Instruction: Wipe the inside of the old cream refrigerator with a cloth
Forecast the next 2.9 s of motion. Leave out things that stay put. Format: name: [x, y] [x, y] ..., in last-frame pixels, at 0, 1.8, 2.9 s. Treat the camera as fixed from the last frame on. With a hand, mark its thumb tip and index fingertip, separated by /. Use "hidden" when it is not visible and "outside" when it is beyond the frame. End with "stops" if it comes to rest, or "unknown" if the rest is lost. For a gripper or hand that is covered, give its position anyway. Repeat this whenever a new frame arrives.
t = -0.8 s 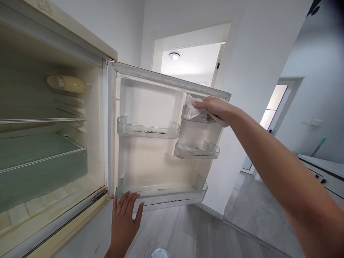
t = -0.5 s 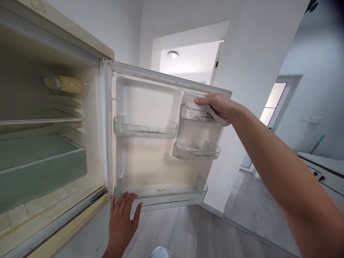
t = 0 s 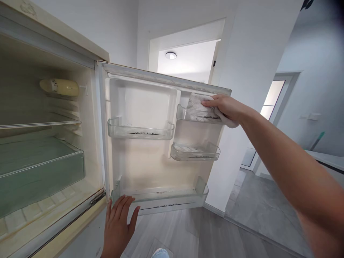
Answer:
white cleaning cloth: [206, 110] [200, 96] [225, 119]
right hand: [201, 103]/[214, 108] [209, 83]/[209, 86] [208, 130]/[208, 112]

